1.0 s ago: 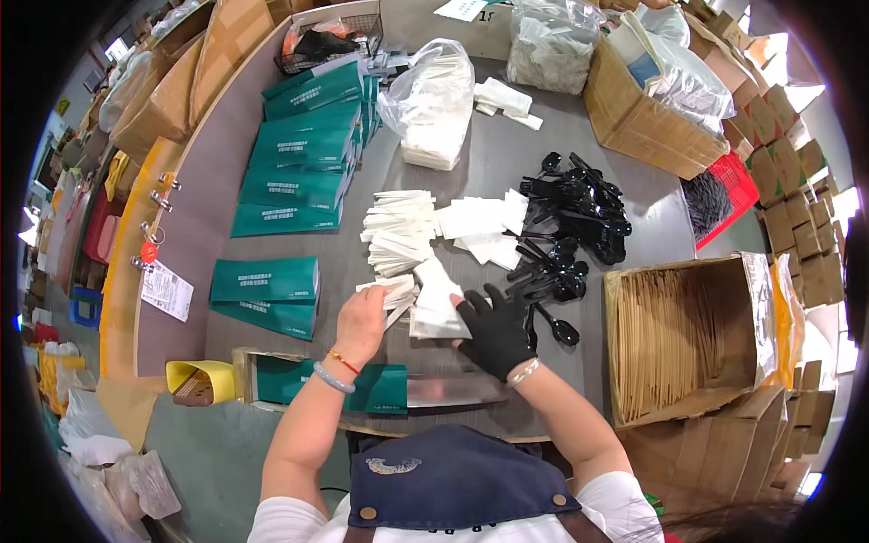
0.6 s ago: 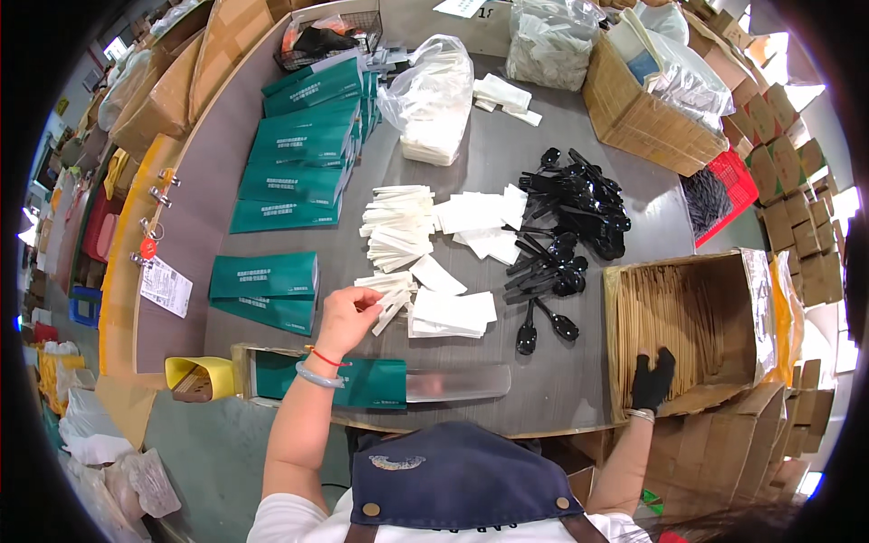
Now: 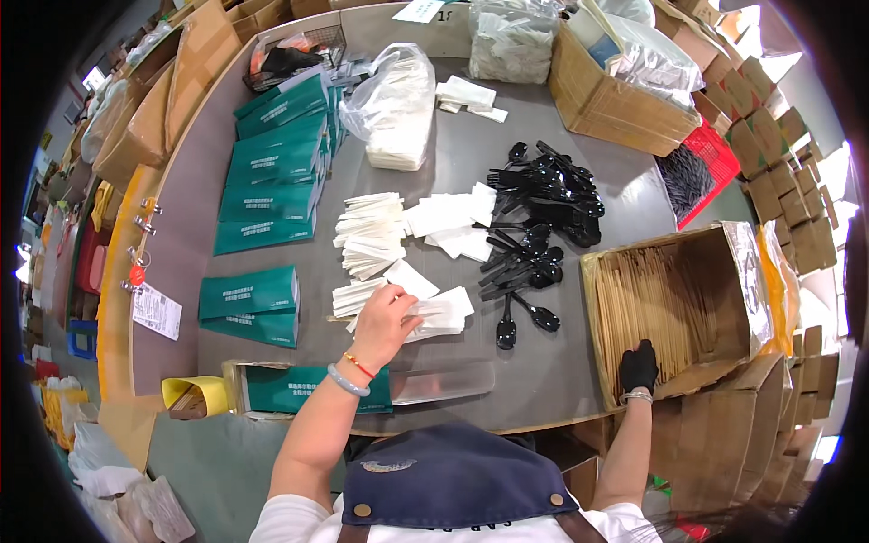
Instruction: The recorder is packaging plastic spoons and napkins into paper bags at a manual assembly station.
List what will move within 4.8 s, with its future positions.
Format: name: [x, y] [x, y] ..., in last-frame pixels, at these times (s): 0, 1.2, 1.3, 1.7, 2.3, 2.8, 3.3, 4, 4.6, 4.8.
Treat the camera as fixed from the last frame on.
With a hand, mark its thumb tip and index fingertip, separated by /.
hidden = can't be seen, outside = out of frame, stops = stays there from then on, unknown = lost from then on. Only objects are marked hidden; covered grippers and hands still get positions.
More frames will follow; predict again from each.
green paper bag: [310, 390] [310, 390] [310, 390] [310, 390] [310, 390] [310, 390] [312, 392] [340, 390] [274, 316] [248, 312]
metal loading scoop: [443, 381] [443, 381] [443, 381] [443, 381] [443, 381] [443, 381] [443, 381] [455, 370] [464, 362] [458, 375]
white napkin with toothpick packet: [432, 314] [443, 384] [443, 383] [438, 384] [439, 383] [439, 382] [431, 388] hidden hidden hidden
wooden chopsticks: hidden [500, 243] [498, 222] [481, 241] [497, 254] [500, 300] [428, 369] [448, 387] hidden hidden
black plastic spoon: [506, 327] [506, 327] [506, 327] [506, 327] [506, 327] [506, 327] [415, 384] [420, 380] hidden hidden
left hand: [417, 322]/[415, 303] [422, 390]/[425, 386] [423, 391]/[426, 387] [421, 405]/[427, 393] [420, 416]/[426, 393] [419, 416]/[425, 392] [406, 421]/[413, 395] [416, 408]/[421, 366] [323, 342]/[327, 327] [390, 384]/[356, 344]
right hand: [629, 352]/[636, 349] [529, 267]/[525, 251] [520, 258]/[521, 246] [515, 259]/[519, 252] [527, 285]/[529, 277] [540, 306]/[541, 293] [464, 385]/[460, 367] [462, 389]/[464, 382] [491, 395]/[505, 356] [487, 401]/[496, 365]

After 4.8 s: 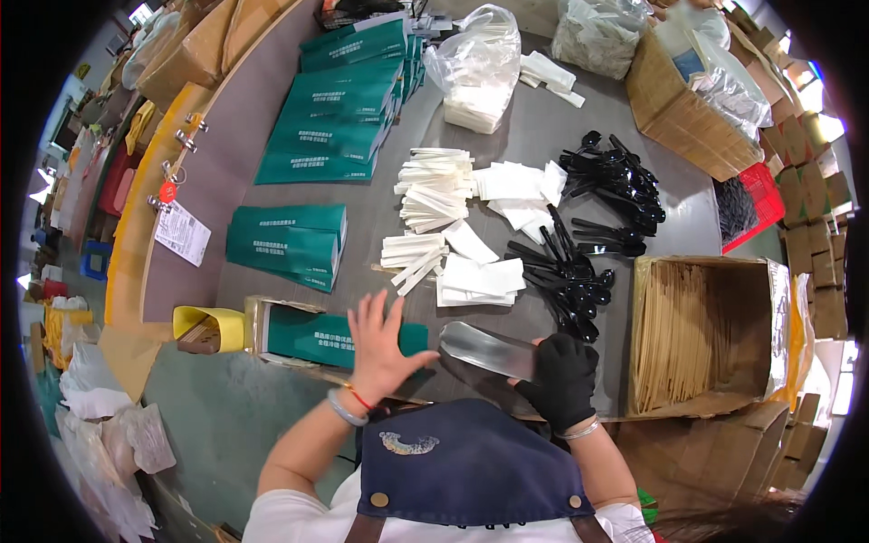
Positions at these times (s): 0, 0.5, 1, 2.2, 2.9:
metal loading scoop: [489, 350] [445, 354] [480, 355] stops
white napkin with toothpick packet: hidden [486, 275] [486, 275] [495, 283] [474, 355]
left hand: [422, 348]/[396, 300] [427, 329]/[408, 292] [426, 284]/[420, 279] [466, 309]/[461, 297] [451, 372]/[460, 362]
right hand: [519, 383]/[537, 347] [453, 375]/[465, 332] [655, 363]/[664, 358] [651, 362]/[655, 363] [604, 314]/[609, 300]

